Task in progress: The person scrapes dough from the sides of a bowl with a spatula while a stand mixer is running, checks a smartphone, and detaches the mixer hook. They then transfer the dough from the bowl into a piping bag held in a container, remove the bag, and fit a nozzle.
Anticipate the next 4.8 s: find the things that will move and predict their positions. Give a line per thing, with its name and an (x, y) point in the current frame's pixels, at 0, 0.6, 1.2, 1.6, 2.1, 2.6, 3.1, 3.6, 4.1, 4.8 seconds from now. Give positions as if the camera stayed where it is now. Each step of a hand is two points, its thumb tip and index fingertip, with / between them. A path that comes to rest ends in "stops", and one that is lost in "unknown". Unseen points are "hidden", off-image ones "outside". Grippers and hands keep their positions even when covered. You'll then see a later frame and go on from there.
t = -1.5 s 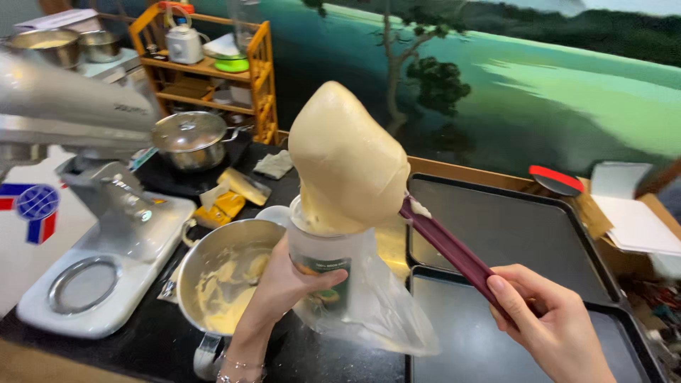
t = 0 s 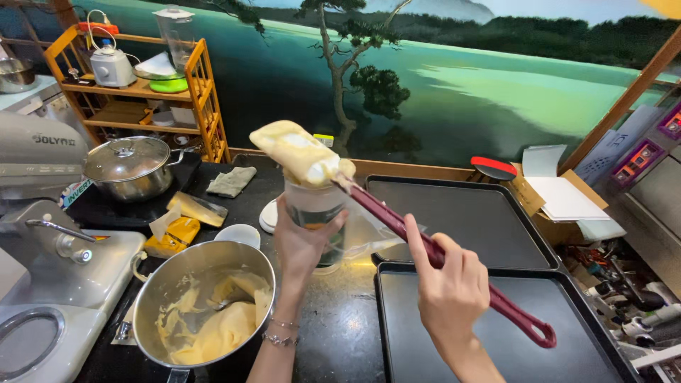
spatula with maroon handle: (404, 229) (469, 291) (413, 306) (377, 278) (328, 242) (276, 251) (278, 313) (270, 319) (291, 278) (304, 230)
clear plastic container with green label: (316, 221) (329, 246) (348, 289) (336, 289) (342, 297) (342, 297) (342, 297) (342, 297) (347, 299) (243, 353)
clear plastic piping bag: (335, 218) (346, 251) (366, 289) (346, 289) (347, 290) (347, 290) (347, 290) (347, 290) (346, 287) (267, 341)
steel mixing bowl: (205, 305) (205, 305) (205, 305) (205, 305) (205, 305) (212, 303) (209, 302) (190, 304) stops
left hand: (346, 220)/(304, 198) (356, 267)/(317, 237) (375, 303)/(342, 280) (358, 305)/(322, 281) (342, 337)/(305, 316) outside (179, 378)/outside outside (366, 299)/(320, 274) (281, 359)/(259, 352)
right hand: (443, 250)/(413, 221) (553, 341)/(515, 297) (476, 348)/(445, 315) unknown

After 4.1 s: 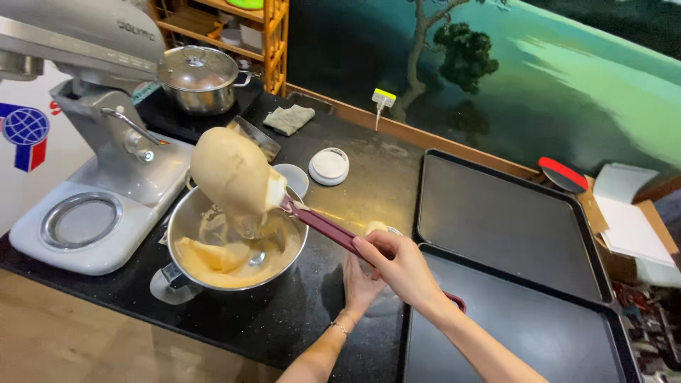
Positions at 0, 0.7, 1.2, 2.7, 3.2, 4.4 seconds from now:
spatula with maroon handle: (338, 234) (369, 190) (452, 230) (354, 187) (304, 202) (304, 202)
clear plastic container with green label: (378, 266) (274, 290) (299, 285) (355, 299) (363, 281) (372, 236)
clear plastic piping bag: (381, 255) (300, 288) (327, 280) (369, 293) (379, 271) (373, 237)
left hand: (398, 273)/(358, 234) (310, 309)/(291, 296) (327, 290)/(307, 264) (368, 315)/(339, 271) (383, 295)/(343, 263) (338, 218)/(348, 210)
right hand: (356, 246)/(356, 262) (404, 206)/(402, 231) (512, 234)/(478, 218) (330, 194)/(358, 202) (435, 269)/(422, 271) (411, 228)/(397, 215)

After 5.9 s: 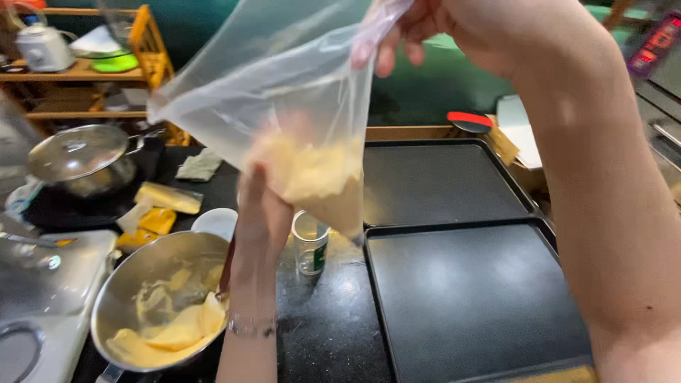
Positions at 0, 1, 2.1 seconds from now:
clear plastic piping bag: (303, 144) (453, 199) (491, 192)
left hand: (272, 172)/(281, 131) (459, 135)/(459, 140) (532, 197)/(529, 184)
right hand: (416, 18)/(360, 68) (449, 167)/(441, 176) (513, 187)/(503, 185)

